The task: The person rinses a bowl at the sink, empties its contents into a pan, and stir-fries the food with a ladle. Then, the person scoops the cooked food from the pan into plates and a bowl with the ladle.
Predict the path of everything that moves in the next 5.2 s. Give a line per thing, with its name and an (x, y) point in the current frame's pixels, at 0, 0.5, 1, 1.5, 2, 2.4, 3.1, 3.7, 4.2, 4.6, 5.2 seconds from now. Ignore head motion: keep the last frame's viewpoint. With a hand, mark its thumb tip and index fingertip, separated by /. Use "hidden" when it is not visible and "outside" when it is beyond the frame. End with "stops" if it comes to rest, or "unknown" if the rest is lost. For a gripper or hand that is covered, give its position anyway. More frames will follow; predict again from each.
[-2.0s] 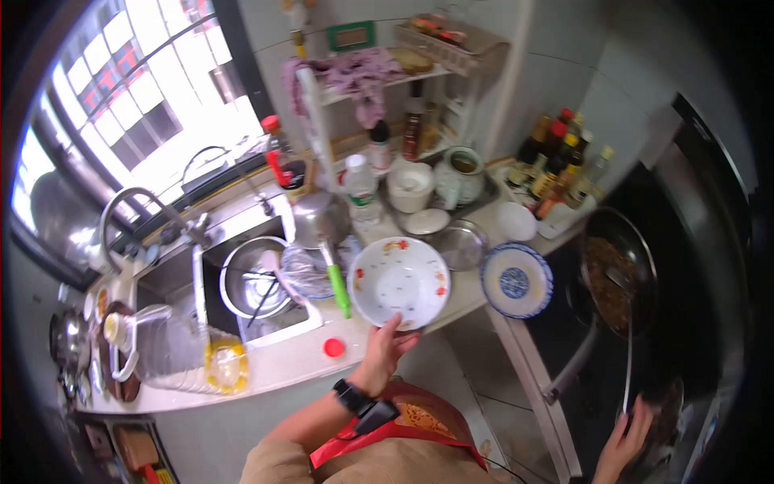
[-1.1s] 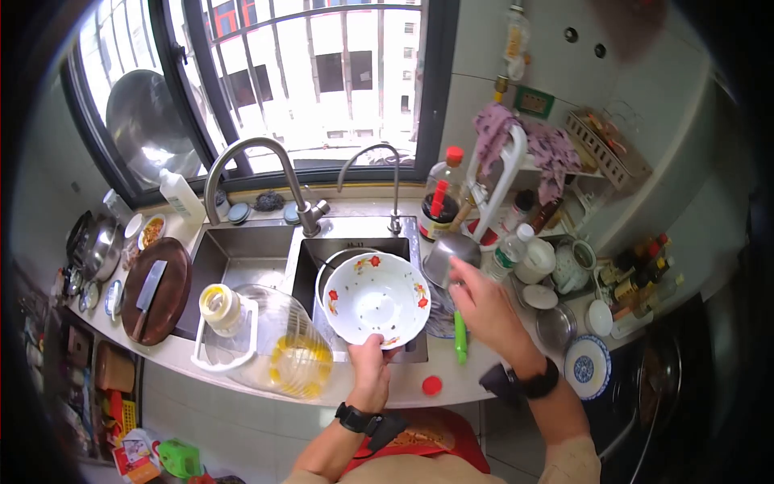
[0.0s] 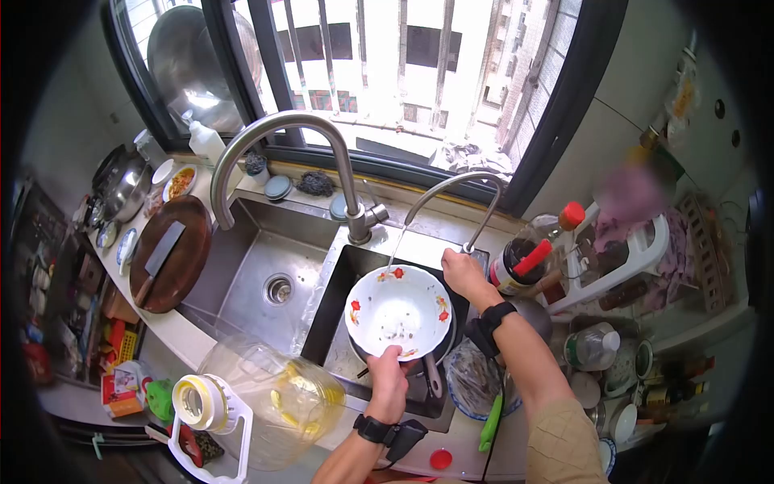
white bowl with red flowers: (398, 312) (400, 307) (374, 311) (374, 303) (407, 336) (524, 443) outside hidden hidden outside (534, 459)
left hand: (398, 348)/(388, 331) (401, 344)/(395, 327) (380, 350)/(351, 334) (380, 343)/(364, 325) (386, 377)/(384, 362) (467, 453)/(473, 439) outside outside/(670, 469) unknown
right hand: (446, 261)/(448, 262) (444, 262)/(443, 262) (451, 268)/(451, 268) (448, 267)/(451, 263) (481, 289)/(482, 278) outside unknown

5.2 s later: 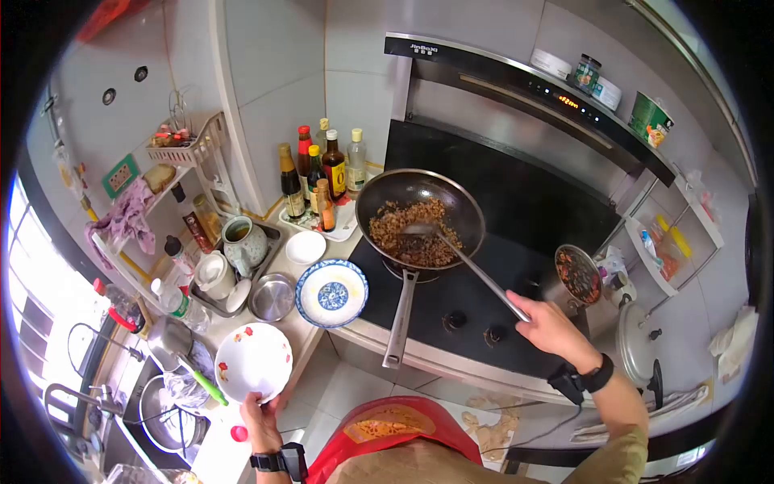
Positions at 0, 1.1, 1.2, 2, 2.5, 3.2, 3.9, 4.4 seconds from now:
white bowl with red flowers: (253, 363) (243, 351) stops
long steel ladle: (469, 263) (472, 244) (472, 250) (482, 282) (491, 256) (468, 259) (544, 270) (552, 282)
black frying pan with steel handle: (420, 220) (420, 221) (419, 223) (419, 226) (418, 227) (419, 227) (426, 226) (416, 240)
left hand: (258, 395)/(256, 385) (404, 319)/(401, 306) (405, 321)/(403, 307) (399, 322)/(401, 310) (398, 323)/(398, 311) (403, 325)/(408, 321) (380, 345)/(392, 341) (366, 376)/(380, 363)
right hand: (523, 327)/(513, 292) (497, 300)/(497, 271) (508, 304)/(504, 274) (564, 360)/(550, 320) (520, 316)/(520, 285) (538, 328)/(520, 291) (567, 386)/(573, 334) (562, 401)/(572, 353)

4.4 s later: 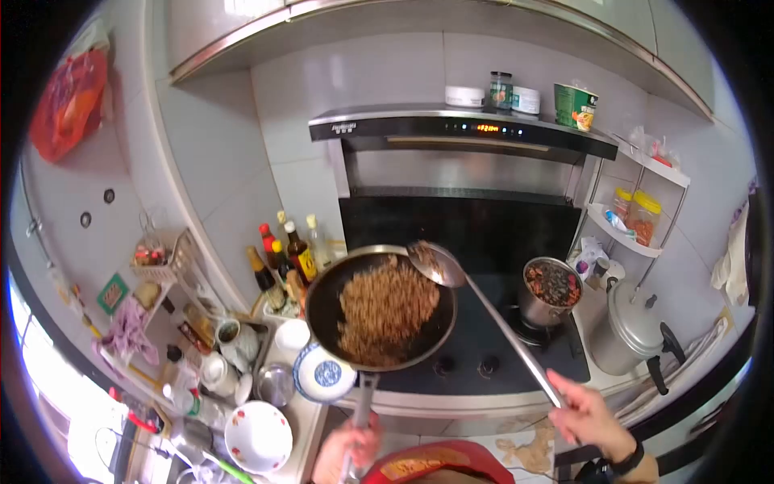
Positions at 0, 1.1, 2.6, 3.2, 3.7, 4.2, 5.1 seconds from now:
long steel ladle: (496, 317) (428, 291) (417, 319) (417, 298) (412, 313) (437, 302) (422, 319)
black frying pan with steel handle: (381, 309) (383, 288) (383, 292) (381, 291) (381, 290) (382, 289) (375, 293)
left hand: (361, 436)/(370, 423) (382, 380)/(388, 371) (401, 384)/(404, 377) (394, 379)/(395, 375) stops
right hand: (550, 412)/(547, 367) (467, 338)/(463, 313) (504, 353)/(481, 330) (483, 331)/(470, 306) (505, 353)/(485, 326) (482, 340)/(481, 317) (499, 349)/(482, 332)

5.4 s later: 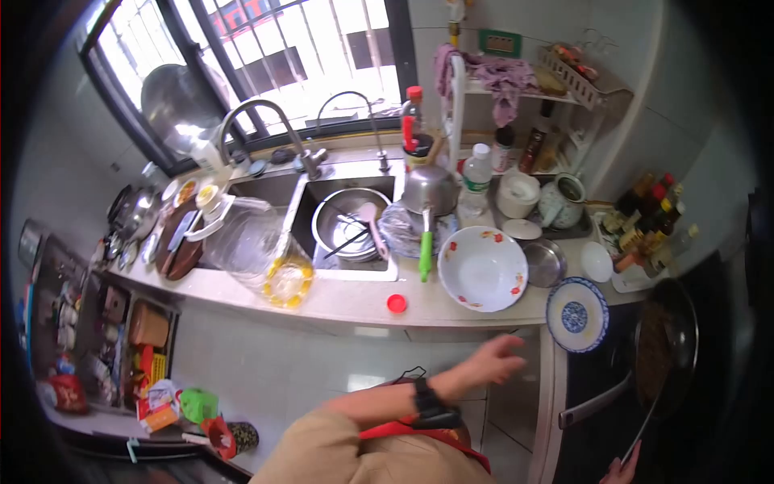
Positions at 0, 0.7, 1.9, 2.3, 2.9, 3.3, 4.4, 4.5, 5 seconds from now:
large clear plastic oil jug: (253, 244) (253, 244) (322, 188) (289, 176) (294, 238) (318, 249) (550, 124) (556, 124) (572, 126)
left hand: (522, 361)/(522, 343) (243, 288)/(250, 292) (286, 194)/(290, 196) (261, 198)/(263, 195) (282, 204)/(299, 187) (307, 246)/(321, 252) (549, 107)/(528, 68) (559, 104)/(542, 66) (576, 93)/(574, 67)
right hand: (618, 458)/(638, 440) (271, 300)/(249, 264) (310, 190)/(331, 159) (293, 191)/(300, 138) (278, 232)/(309, 155) (287, 240)/(289, 189) (586, 184)/(578, 181) (580, 186)/(572, 182) (571, 190)/(566, 188)

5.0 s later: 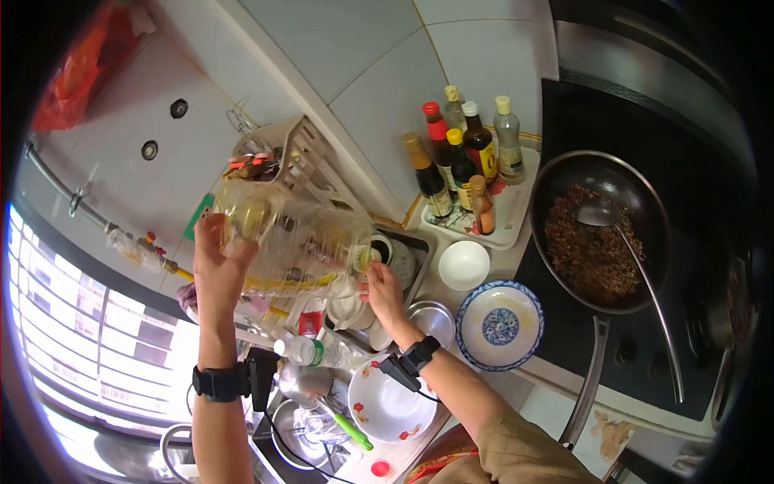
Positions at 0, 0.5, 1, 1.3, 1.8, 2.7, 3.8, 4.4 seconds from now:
large clear plastic oil jug: (294, 242) (282, 248) (278, 249) (281, 251) (273, 255) (255, 272) (268, 269) (254, 280)
pale green ceramic pot: (393, 260) (393, 260) (394, 264) (391, 267) (384, 277) (373, 291) (359, 313) (363, 309)
left hand: (246, 243)/(222, 219) (253, 258)/(222, 228) (245, 254)/(217, 239) (234, 264)/(217, 239) (242, 258)/(217, 229) (237, 282)/(182, 245) (242, 276)/(213, 233) (249, 285)/(192, 245)
right hand: (368, 266)/(367, 261) (381, 285)/(384, 283) (386, 288)/(391, 293) (392, 278)/(400, 290) (382, 297)/(395, 297) (372, 316)/(391, 303) (411, 347)/(419, 333) (384, 322)/(400, 284)

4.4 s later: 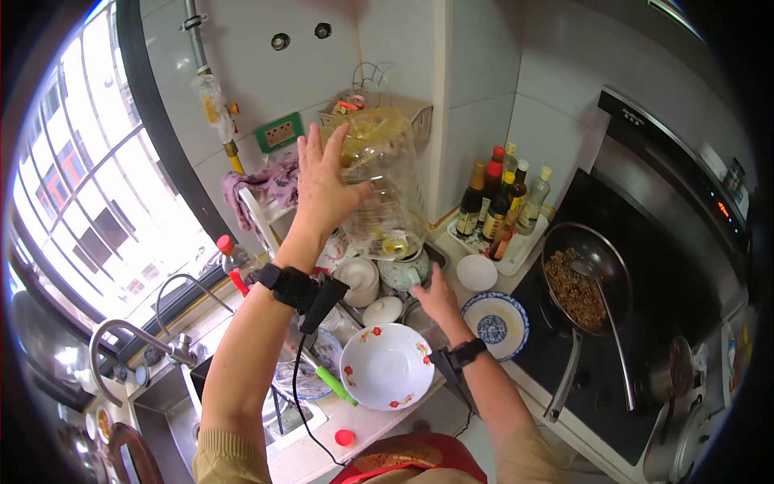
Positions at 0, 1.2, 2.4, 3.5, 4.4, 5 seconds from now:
left hand: (368, 188)/(345, 126) (363, 196)/(350, 130) (352, 203)/(342, 151) (365, 184)/(312, 129) (332, 261)/(300, 227) (494, 342)/(485, 351)
right hand: (414, 287)/(436, 262) (420, 271)/(432, 241) (418, 267)/(431, 228) (411, 245)/(431, 209) (426, 297)/(448, 268) (615, 411)/(636, 388)

